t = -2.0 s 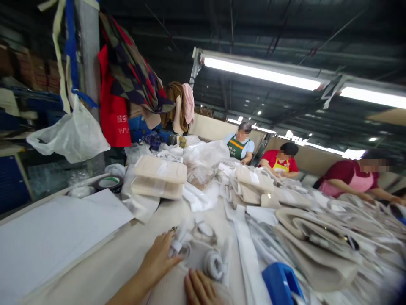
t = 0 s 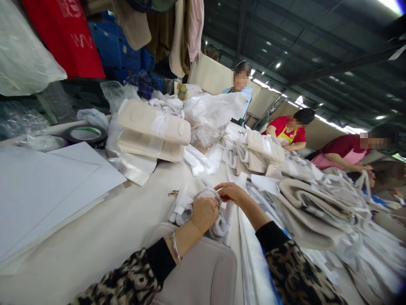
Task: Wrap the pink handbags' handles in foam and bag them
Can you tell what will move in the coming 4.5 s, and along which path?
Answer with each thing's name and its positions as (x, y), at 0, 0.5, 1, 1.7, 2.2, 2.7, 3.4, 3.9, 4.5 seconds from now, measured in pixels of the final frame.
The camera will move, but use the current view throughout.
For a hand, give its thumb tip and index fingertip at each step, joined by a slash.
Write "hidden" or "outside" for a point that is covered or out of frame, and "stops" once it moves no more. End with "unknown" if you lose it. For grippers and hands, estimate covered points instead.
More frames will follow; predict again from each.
brown hang tag with white label and string: hidden hidden hidden hidden outside (343, 290) (238, 246) (227, 241) (228, 237)
right hand: (218, 195)/(215, 191) (206, 183)/(202, 179) (211, 207)/(203, 204) outside outside unknown

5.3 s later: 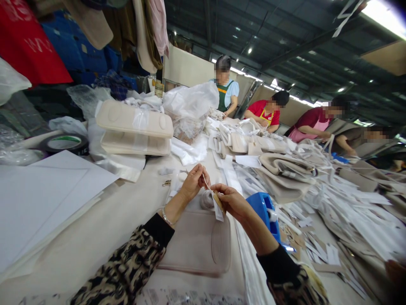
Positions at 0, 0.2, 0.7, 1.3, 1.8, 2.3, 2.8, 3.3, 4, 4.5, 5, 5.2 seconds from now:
brown hang tag with white label and string: (218, 204) (219, 198) (223, 200) (211, 192) (214, 183) (220, 180) (230, 165) (210, 178) (218, 174) (211, 179) (215, 174) (208, 179)
left hand: (203, 166)/(205, 174) (204, 166)/(205, 174) (202, 165)/(203, 173) (200, 165)/(202, 172) (199, 165)/(197, 168) (199, 164)/(196, 168) (203, 177)/(205, 180) (198, 183)/(203, 178) (202, 178)/(204, 181) (204, 178)/(207, 180) (203, 172)/(204, 177) (201, 169)/(201, 175)
right hand: (215, 196)/(212, 191) (215, 190)/(213, 193) (214, 185)/(215, 190) (215, 181)/(217, 187) (214, 178)/(216, 181) (215, 180)/(211, 180) (221, 160)/(219, 166) (206, 180)/(203, 181) (206, 169)/(204, 171) (214, 176)/(215, 174) (215, 176)/(213, 175) (212, 179)/(212, 182)

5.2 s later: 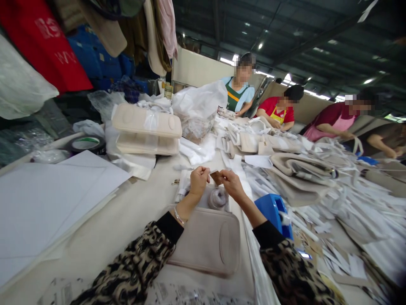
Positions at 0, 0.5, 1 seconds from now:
left hand: (209, 168)/(209, 174) (215, 174)/(216, 174) (212, 175)/(215, 175)

